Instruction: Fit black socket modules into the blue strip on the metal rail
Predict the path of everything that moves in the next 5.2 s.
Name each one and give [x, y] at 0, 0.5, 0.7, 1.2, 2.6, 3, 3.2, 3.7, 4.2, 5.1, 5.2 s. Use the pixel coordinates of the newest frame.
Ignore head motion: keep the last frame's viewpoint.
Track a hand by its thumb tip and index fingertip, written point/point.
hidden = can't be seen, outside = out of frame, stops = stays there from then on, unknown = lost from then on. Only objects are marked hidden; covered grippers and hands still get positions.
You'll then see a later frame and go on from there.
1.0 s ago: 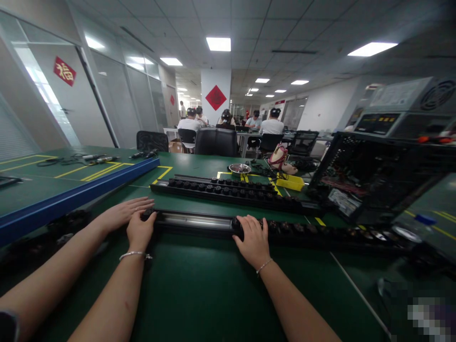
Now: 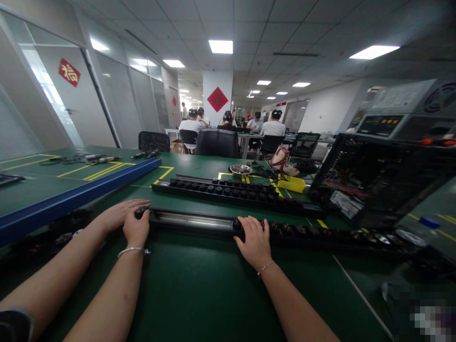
black socket module: [140, 213] [136, 212] [129, 215] [124, 224] stops
black socket module: [237, 227] [237, 227] [237, 227] [237, 227] [237, 227] [232, 225] [230, 224] [227, 226] [223, 224] [219, 222] [219, 222]
left hand: [147, 210]/[141, 208] [142, 209]/[136, 205] [137, 212]/[129, 209] [133, 224]/[125, 222] [200, 224]/[200, 213] [199, 224]/[200, 213] [207, 229]/[209, 216] [224, 243]/[226, 220] [225, 245]/[227, 222] [221, 242]/[226, 223] [220, 241]/[226, 223]
right hand: [238, 234]/[238, 219] [239, 234]/[238, 219] [239, 234]/[238, 219] [239, 234]/[238, 219] [240, 235]/[238, 223] [235, 238]/[233, 222] [233, 241]/[231, 221] [229, 242]/[227, 222] [226, 245]/[225, 225] stops

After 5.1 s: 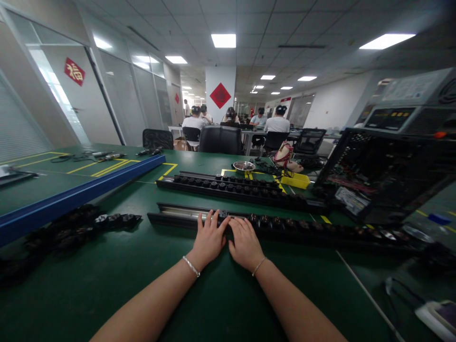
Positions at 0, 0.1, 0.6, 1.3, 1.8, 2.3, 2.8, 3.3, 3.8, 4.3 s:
black socket module: [223, 217] [223, 216] [221, 216] [218, 215] [215, 215] [206, 213] [197, 212] [191, 211] [185, 210] [180, 210]
left hand: [225, 235]/[230, 217] [224, 235]/[230, 217] [223, 234]/[228, 217] [225, 232]/[225, 216] [225, 229]/[223, 214] [214, 221]/[214, 213] [204, 217]/[206, 211] [197, 214]/[199, 211] [190, 213]/[193, 211] [183, 212]/[187, 210]

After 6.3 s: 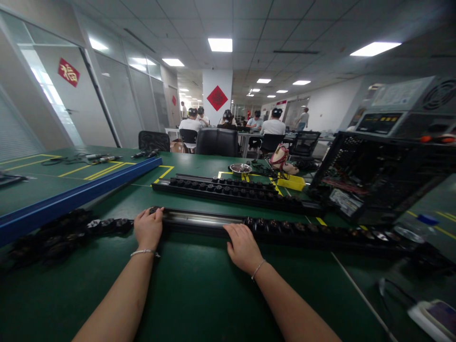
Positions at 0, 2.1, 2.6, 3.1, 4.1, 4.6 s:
right hand: [230, 242]/[223, 227] [230, 242]/[223, 228] [230, 242]/[223, 227] [231, 242]/[223, 227] [239, 228]/[242, 216] [240, 229]/[241, 221]

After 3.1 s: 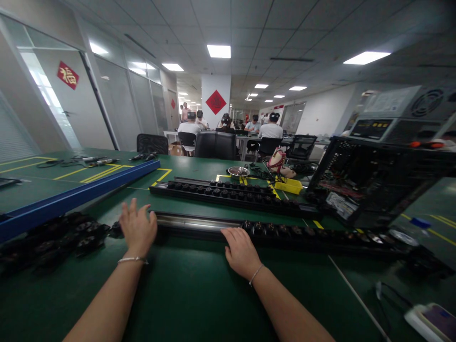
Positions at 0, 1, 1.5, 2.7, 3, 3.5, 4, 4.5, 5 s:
black socket module: [247, 227] [247, 227] [243, 227] [237, 228] [234, 228] [229, 228] [226, 227] [222, 225] [220, 224]
left hand: [153, 212]/[149, 207] [209, 233]/[208, 219] [209, 232]/[208, 219] [209, 233]/[209, 219] [209, 233]/[208, 216] [214, 240]/[218, 221] [218, 245]/[225, 227] stops
right hand: [228, 246]/[220, 231] [236, 233]/[239, 219] [237, 233]/[238, 225] [235, 236]/[233, 223] [233, 238]/[230, 224] [232, 241]/[228, 226] [232, 244]/[227, 235] [228, 249]/[222, 245] [224, 253]/[222, 253]

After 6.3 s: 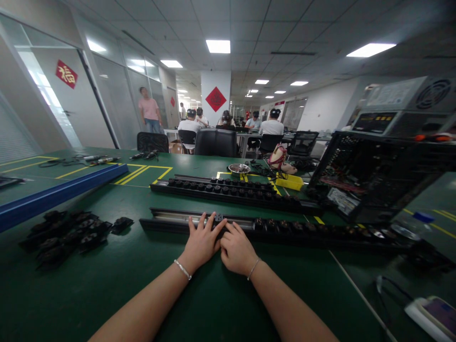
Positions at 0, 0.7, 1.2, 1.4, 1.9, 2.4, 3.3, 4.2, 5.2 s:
black socket module: [219, 219] [215, 219] [210, 218] [207, 218] [204, 218] [202, 217] [191, 216] [177, 215] [169, 214]
left hand: [221, 239]/[226, 220] [218, 237]/[221, 222] [217, 235]/[217, 220] [216, 233]/[214, 219] [214, 230]/[212, 217] [214, 230]/[210, 216] [200, 221]/[199, 216] [184, 219]/[186, 215] [175, 217]/[177, 214]
right hand: [222, 249]/[220, 249] [231, 236]/[226, 230] stops

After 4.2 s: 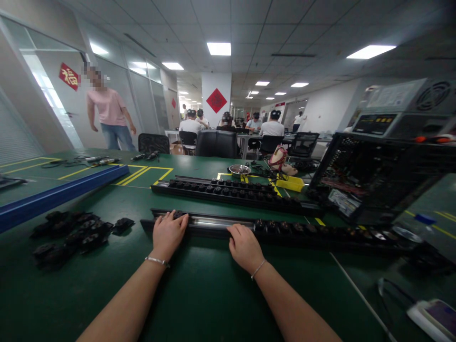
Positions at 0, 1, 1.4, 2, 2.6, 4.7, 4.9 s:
black socket module: [178, 216] [169, 214] [165, 214] [161, 213] [156, 213] [135, 213] [135, 214]
left hand: [185, 220]/[187, 216] [175, 218]/[178, 215] [171, 216]/[172, 215] [168, 214]/[167, 216] [163, 215]/[165, 214] [142, 211]/[146, 211] [142, 211]/[144, 212]

